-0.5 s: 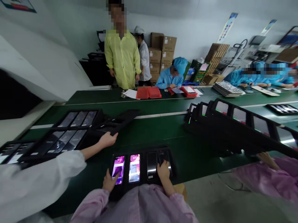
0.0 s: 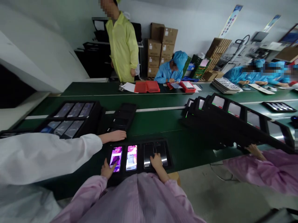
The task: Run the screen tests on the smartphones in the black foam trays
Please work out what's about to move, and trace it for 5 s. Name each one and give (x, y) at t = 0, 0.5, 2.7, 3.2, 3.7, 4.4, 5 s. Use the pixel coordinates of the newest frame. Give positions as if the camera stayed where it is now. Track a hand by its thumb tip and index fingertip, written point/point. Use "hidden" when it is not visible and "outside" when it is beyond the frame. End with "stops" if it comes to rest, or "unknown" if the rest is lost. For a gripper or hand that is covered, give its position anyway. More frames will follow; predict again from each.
left hand: (115, 161)/(103, 158) (114, 161)/(103, 159) (110, 173)/(105, 172) unknown
right hand: (150, 156)/(151, 153) (154, 155)/(153, 152) (165, 160)/(163, 159) (155, 162)/(152, 160) (149, 167)/(147, 166) (140, 169)/(138, 168) (135, 168)/(133, 166)

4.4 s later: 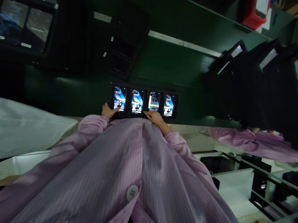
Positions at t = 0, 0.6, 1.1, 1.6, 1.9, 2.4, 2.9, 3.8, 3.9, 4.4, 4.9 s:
right hand: (144, 113)/(142, 111) (140, 111)/(138, 108) (168, 117)/(165, 117) (170, 111)/(166, 109) (166, 110)/(164, 107) (168, 110)/(166, 107) (170, 110)/(168, 108) (168, 109)/(165, 107) (168, 109)/(165, 107) (152, 106)/(150, 104) (154, 106)/(153, 105)

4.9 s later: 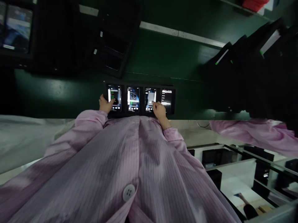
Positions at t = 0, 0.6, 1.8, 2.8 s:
right hand: (152, 103)/(151, 102) (146, 101)/(144, 98) (135, 100)/(135, 99) (136, 102)/(134, 99)

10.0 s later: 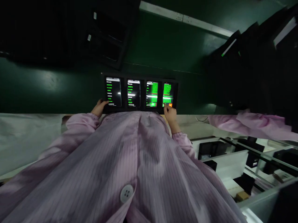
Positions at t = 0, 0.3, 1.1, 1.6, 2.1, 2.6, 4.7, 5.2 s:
black foam tray with four smartphones: (142, 94) (142, 94) (142, 94) (142, 94) (142, 94) (142, 94) (195, 98) (198, 95)
right hand: (163, 105)/(161, 104) (167, 104)/(164, 103) (167, 106)/(163, 104) (152, 105)/(150, 103) (136, 104)/(134, 102) (149, 103)/(145, 102) (189, 115)/(188, 113) unknown

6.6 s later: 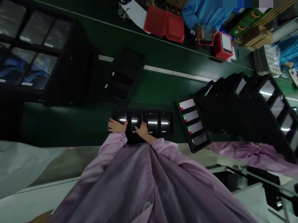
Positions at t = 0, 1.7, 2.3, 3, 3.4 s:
left hand: (125, 120)/(109, 117) (114, 125)/(109, 120) (119, 129)/(112, 122) (116, 129)/(111, 125) (115, 129)/(111, 125)
right hand: (134, 126)/(139, 121) (165, 125)/(167, 121) (142, 129)/(140, 124) (164, 126)/(163, 121) (163, 124)/(164, 118)

